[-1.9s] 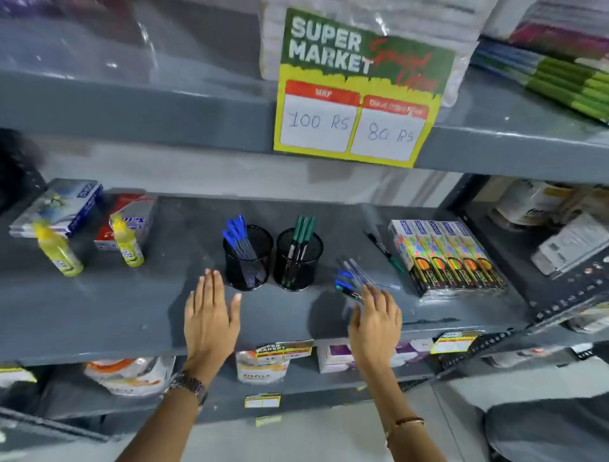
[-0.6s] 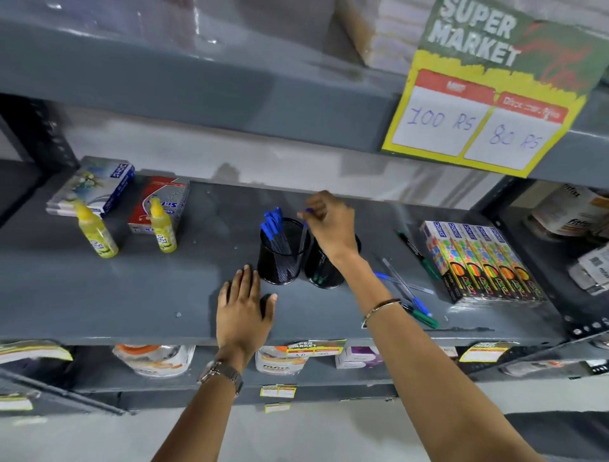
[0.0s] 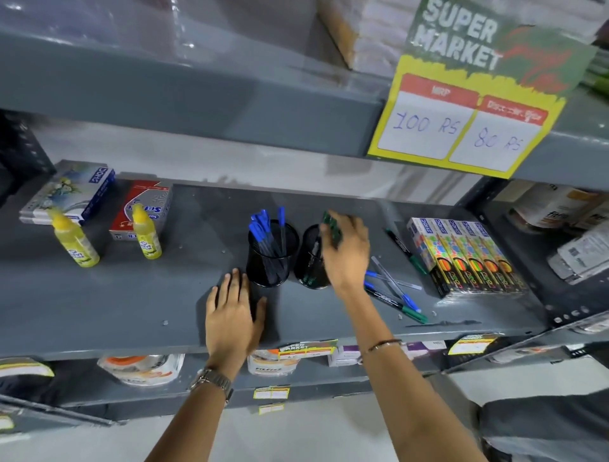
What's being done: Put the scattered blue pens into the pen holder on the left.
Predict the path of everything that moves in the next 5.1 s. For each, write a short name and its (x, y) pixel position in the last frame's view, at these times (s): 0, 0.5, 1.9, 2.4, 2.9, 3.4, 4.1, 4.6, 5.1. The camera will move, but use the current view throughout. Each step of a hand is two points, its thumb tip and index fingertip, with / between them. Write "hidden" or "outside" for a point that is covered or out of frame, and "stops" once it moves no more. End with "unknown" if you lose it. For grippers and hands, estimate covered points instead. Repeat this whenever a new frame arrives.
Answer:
blue pen: (395, 283) (390, 277) (278, 230) (278, 230) (278, 230) hidden hidden hidden hidden
blue pen: (392, 280) (392, 280) (392, 280) (377, 271) (358, 202) (284, 216) hidden hidden hidden
blue pen: (386, 296) (386, 296) (386, 296) (386, 296) (386, 296) (386, 296) (413, 306) (378, 272) (314, 211)
right hand: (327, 226)/(331, 212) (406, 296)/(403, 291) (366, 234)/(376, 217) (372, 270)/(368, 265) (371, 170)/(391, 165) (284, 216)/(290, 212) (368, 281)/(365, 273) (380, 268)/(378, 264) (316, 182)/(315, 182)

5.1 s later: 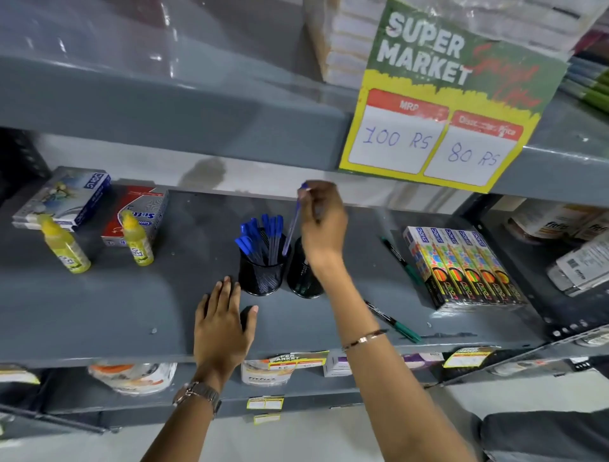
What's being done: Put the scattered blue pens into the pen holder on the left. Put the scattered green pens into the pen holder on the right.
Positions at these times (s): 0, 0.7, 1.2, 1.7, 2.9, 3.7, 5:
blue pen: (294, 221) (266, 235) hidden hidden hidden hidden hidden
green pen: (392, 322) (392, 322) (371, 310) (395, 303) (317, 238) hidden hidden
green pen: (401, 260) (401, 260) (401, 260) (401, 260) (401, 260) (388, 260) (322, 248)
right hand: (304, 191)/(302, 190) (273, 225)/(274, 218) (374, 311)/(378, 291) (389, 299)/(388, 282) (322, 231)/(333, 213) (396, 278)/(400, 266) (334, 232)/(338, 223)

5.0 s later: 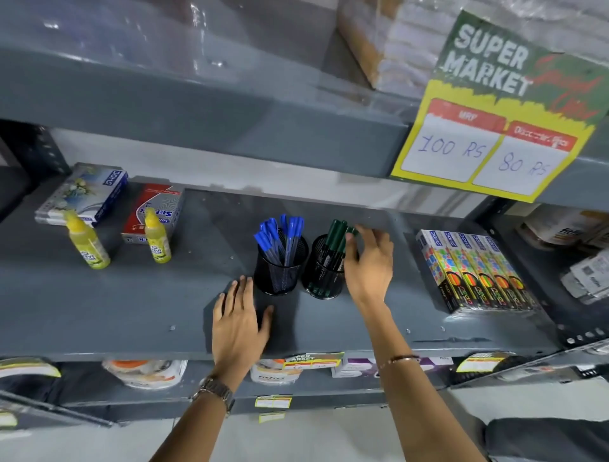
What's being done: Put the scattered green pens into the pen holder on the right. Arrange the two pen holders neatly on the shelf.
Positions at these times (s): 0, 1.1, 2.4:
black mesh holder with blue pens: (280, 266) (283, 264) (286, 303)
black mesh holder with green pens: (326, 268) (328, 268) (334, 303)
left hand: (268, 308)/(246, 288) (295, 265)/(256, 226) (308, 320)/(255, 268)
right hand: (352, 234)/(356, 225) (322, 271)/(362, 241) (327, 317)/(365, 277)

